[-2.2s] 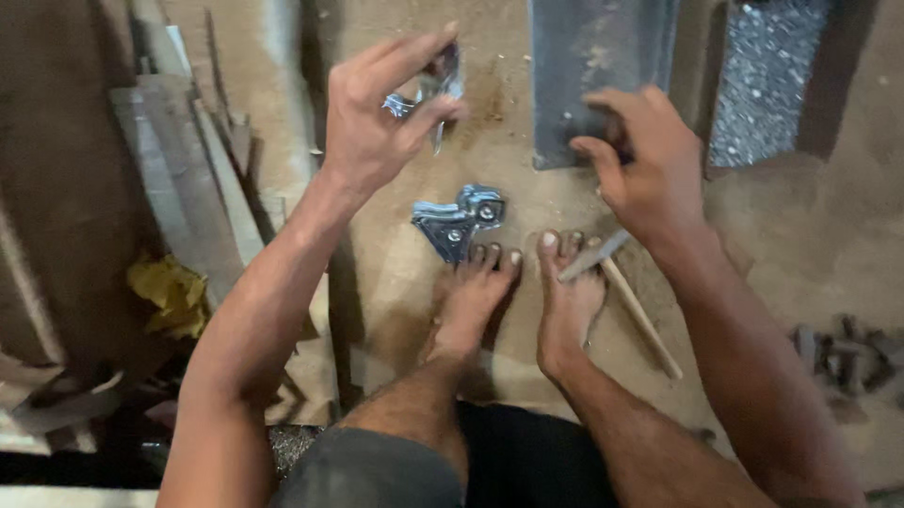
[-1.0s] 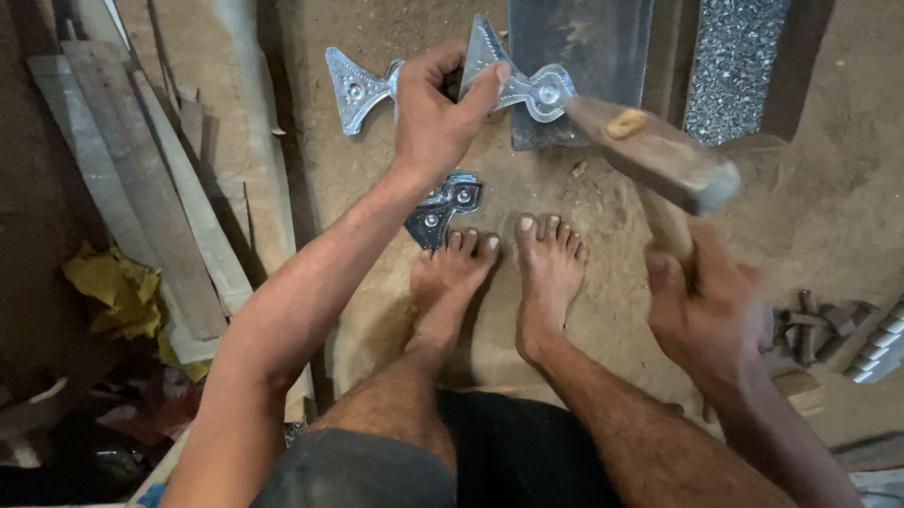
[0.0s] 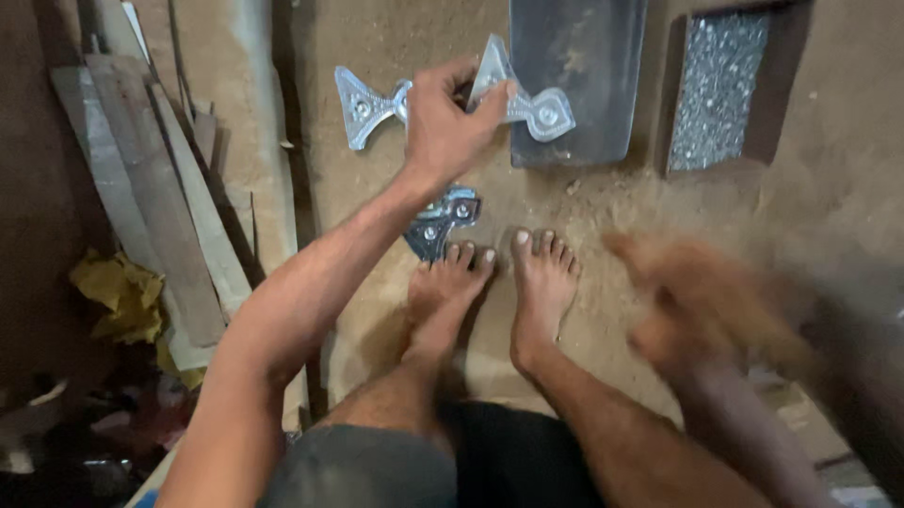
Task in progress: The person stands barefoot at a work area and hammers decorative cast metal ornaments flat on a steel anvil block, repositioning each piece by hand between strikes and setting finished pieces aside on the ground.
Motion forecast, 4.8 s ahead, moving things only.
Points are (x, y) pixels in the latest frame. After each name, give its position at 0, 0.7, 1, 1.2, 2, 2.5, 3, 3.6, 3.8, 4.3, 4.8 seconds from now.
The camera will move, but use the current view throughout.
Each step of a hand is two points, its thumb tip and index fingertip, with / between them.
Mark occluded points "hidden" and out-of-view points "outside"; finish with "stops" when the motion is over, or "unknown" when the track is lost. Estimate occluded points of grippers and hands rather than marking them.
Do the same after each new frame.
wooden-handled hammer: (734, 310) (591, 294) (591, 294) (591, 294) (632, 235) (610, 202) (757, 348) (596, 287) stops
embossed silver metal ornament: (518, 102) (541, 63) (518, 77) (523, 52) (523, 114) (520, 115) (518, 108) (451, 218) (449, 218) (442, 228) (442, 228)
embossed silver metal ornament: hidden hidden hidden hidden hidden hidden hidden hidden hidden (405, 102) (362, 70)
left hand: (506, 84)/(483, 97) (509, 99)/(497, 109) (498, 37)/(491, 44) (489, 27)/(484, 31) (508, 88)/(485, 107) (511, 90)/(490, 110) (506, 76)/(483, 98) (441, 213)/(457, 192) (438, 215)/(448, 193) (412, 127)/(417, 70) (384, 100)/(368, 33)
right hand: (632, 263)/(649, 250) (628, 257)/(631, 253) (570, 191)/(576, 172) (543, 152)/(559, 111) (631, 291)/(637, 272) (616, 256)/(628, 250) (648, 292)/(679, 277) (627, 268)/(628, 264) (630, 263)/(634, 254) (584, 185)/(587, 168) (543, 180)/(562, 159)

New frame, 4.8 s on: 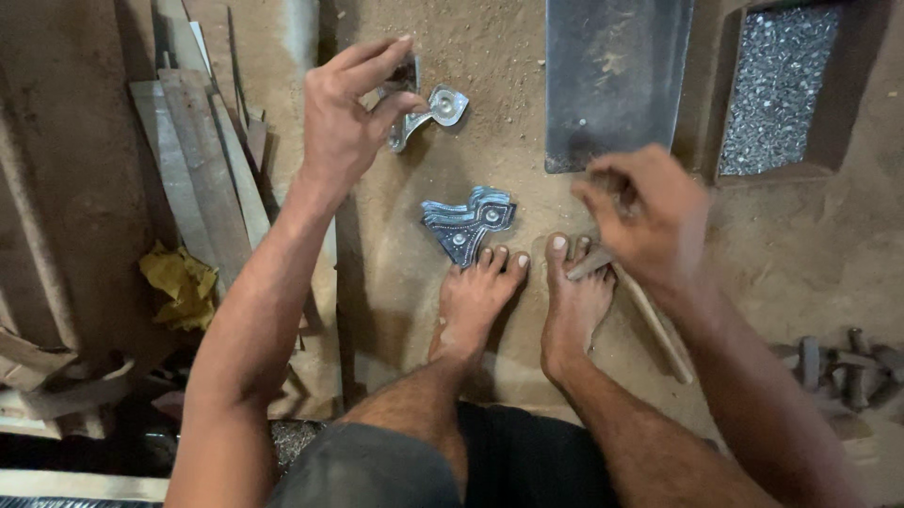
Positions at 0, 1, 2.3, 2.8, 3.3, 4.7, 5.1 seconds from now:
wooden-handled hammer: (636, 296) (636, 296) (636, 296) (636, 296) (621, 275) (655, 180) (656, 194)
embossed silver metal ornament: (401, 76) (502, 213) (521, 243) (428, 91) (583, 32) (549, 110) (548, 107)
left hand: (421, 105)/(408, 40) (507, 173)/(501, 196) (512, 247)/(537, 205) (435, 149)/(462, 120) (539, 15)/(538, 0) (536, 98)/(517, 121) (536, 93)/(511, 115)
right hand: (578, 184)/(599, 163) (508, 288)/(498, 210) (513, 308)/(523, 198) (525, 251)/(557, 184) (622, 305)/(643, 282) (663, 253)/(683, 258) (653, 252)/(675, 256)

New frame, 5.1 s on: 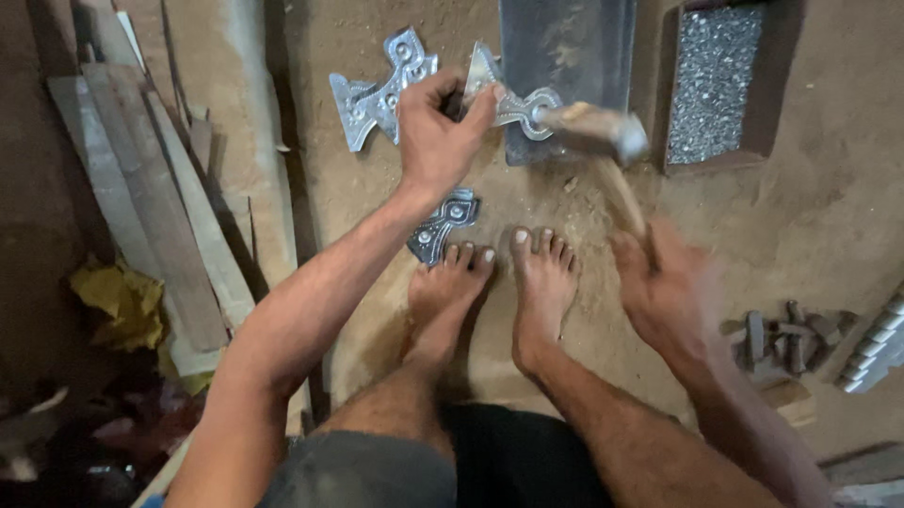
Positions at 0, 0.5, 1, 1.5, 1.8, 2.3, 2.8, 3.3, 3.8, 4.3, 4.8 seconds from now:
wooden-handled hammer: (616, 183) (638, 211) (606, 177) (805, 353) (619, 246) (587, 274) (587, 274) (584, 262) (600, 188) (651, 234) (597, 173)
embossed silver metal ornament: (508, 102) (511, 104) (512, 103) (512, 104) (514, 96) (520, 74) (476, 67) (506, 105) (505, 111) (506, 108) (507, 103)
left hand: (496, 88)/(472, 110) (500, 88)/(480, 117) (500, 88)/(472, 116) (502, 87)/(474, 117) (511, 75)/(477, 65) (498, 97)/(476, 110) (464, 33)/(460, 35) (497, 76)/(490, 79) (502, 83)/(493, 90) (503, 78)/(491, 90) (505, 66)/(491, 85)
right hand: (616, 241)/(635, 243) (631, 256)/(621, 273) (613, 236)/(626, 229) (659, 271)/(673, 261) (617, 273)/(636, 279) (628, 254)/(628, 251) (523, 150)/(541, 109) (602, 304)/(619, 284) (616, 255)/(632, 247) (637, 259)/(664, 255) (618, 256)/(622, 252)

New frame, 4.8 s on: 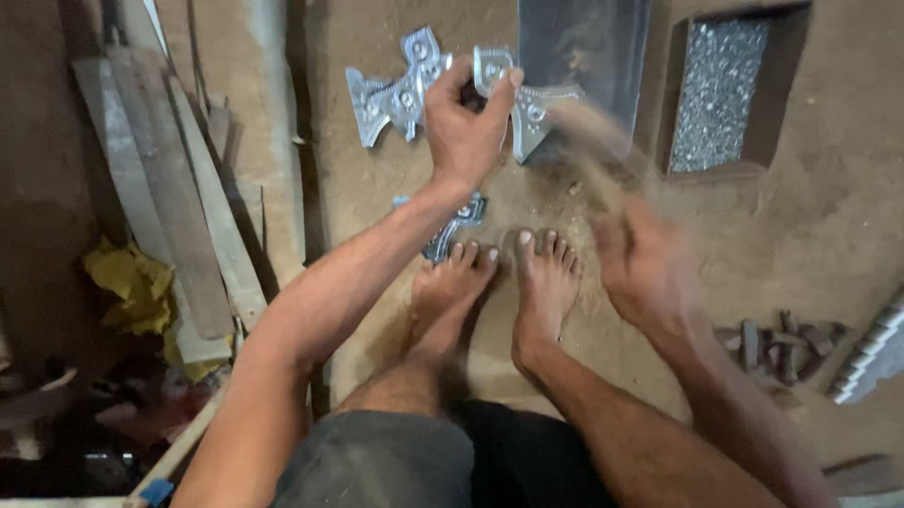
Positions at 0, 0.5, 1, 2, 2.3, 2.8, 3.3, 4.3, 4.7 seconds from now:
wooden-handled hammer: (605, 176) (594, 281) (594, 281) (594, 281) (594, 281) (594, 281) (586, 274) (653, 236) (615, 190)
embossed silver metal ornament: (523, 102) (468, 139) (466, 220) (459, 218) (453, 222) stops
embossed silver metal ornament: (414, 79) (414, 79) (414, 79) (414, 79) (416, 75) (506, 58) (524, 75) (519, 127) (517, 126)
left hand: (520, 67)/(505, 85) (476, 118)/(463, 107) (481, 199)/(481, 197) (450, 207)/(457, 181) (411, 104)/(392, 60) (487, 65)/(482, 33) (517, 51)/(510, 60) (509, 114)/(481, 130) (507, 112)/(477, 128)
right hand: (622, 258)/(626, 254) (704, 202)/(711, 213) (690, 129)/(701, 117) (750, 110)/(739, 120) (718, 138)/(717, 126) (556, 142)/(557, 112) (594, 307)/(609, 297) (640, 270)/(650, 269) (623, 256)/(645, 267)

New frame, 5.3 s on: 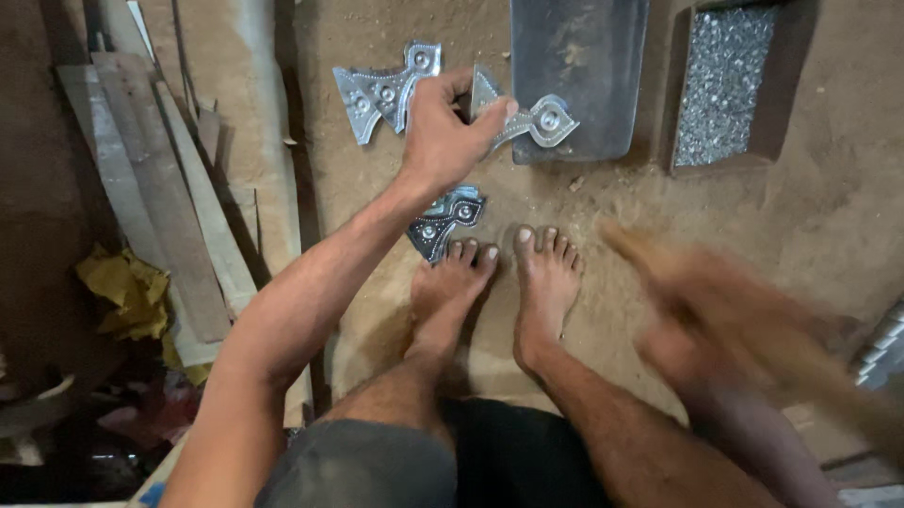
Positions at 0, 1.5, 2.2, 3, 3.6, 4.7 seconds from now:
wooden-handled hammer: (749, 332) (585, 268) (607, 173) (781, 348) (593, 289) (593, 289)
embossed silver metal ornament: (517, 119) (524, 99) (523, 106) (522, 100) (467, 115) (450, 227)
embossed silver metal ornament: (400, 82) (400, 82) (400, 82) (400, 82) (400, 82) (410, 59)
left hand: (507, 106)/(485, 120) (506, 60)/(506, 66) (515, 77)/(508, 84) (520, 63)/(496, 92) (471, 73)/(474, 79) (412, 67)/(406, 47)
right hand: (642, 265)/(640, 250) (588, 300)/(608, 278) (629, 248)/(645, 255) (663, 272)/(692, 244) (641, 271)/(638, 258) (565, 138)/(579, 114)

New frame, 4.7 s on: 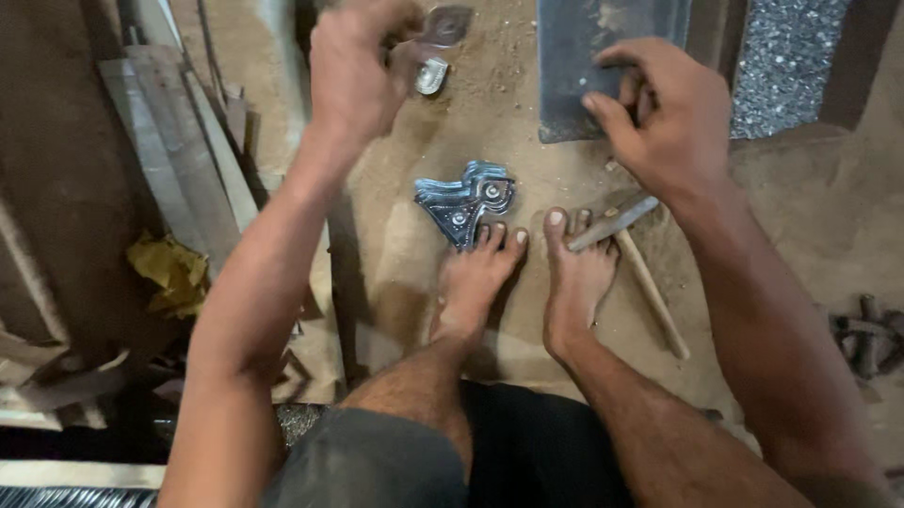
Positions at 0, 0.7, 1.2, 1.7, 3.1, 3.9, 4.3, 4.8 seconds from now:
wooden-handled hammer: (636, 265) (645, 254) (711, 207) (664, 148) (631, 264) (624, 254) (673, 259) (693, 214)
embossed silver metal ornament: (429, 31) (535, 39) (552, 76) (554, 78) (559, 47) (546, 73) (550, 86) (553, 87)
left hand: (432, 40)/(425, 19) (528, 13)/(527, 27) (542, 62)/(526, 81) (545, 62)/(530, 79) (525, 50)/(517, 55) (536, 61)/(524, 65) (548, 71)/(507, 89) (552, 71)/(513, 89)
right hand: (597, 107)/(613, 80) (654, 298)/(670, 284) (699, 257)/(704, 244) (683, 241)/(696, 245) (681, 216)/(689, 198) (625, 266)/(645, 250) (676, 313)/(694, 286) (671, 242)/(687, 240)

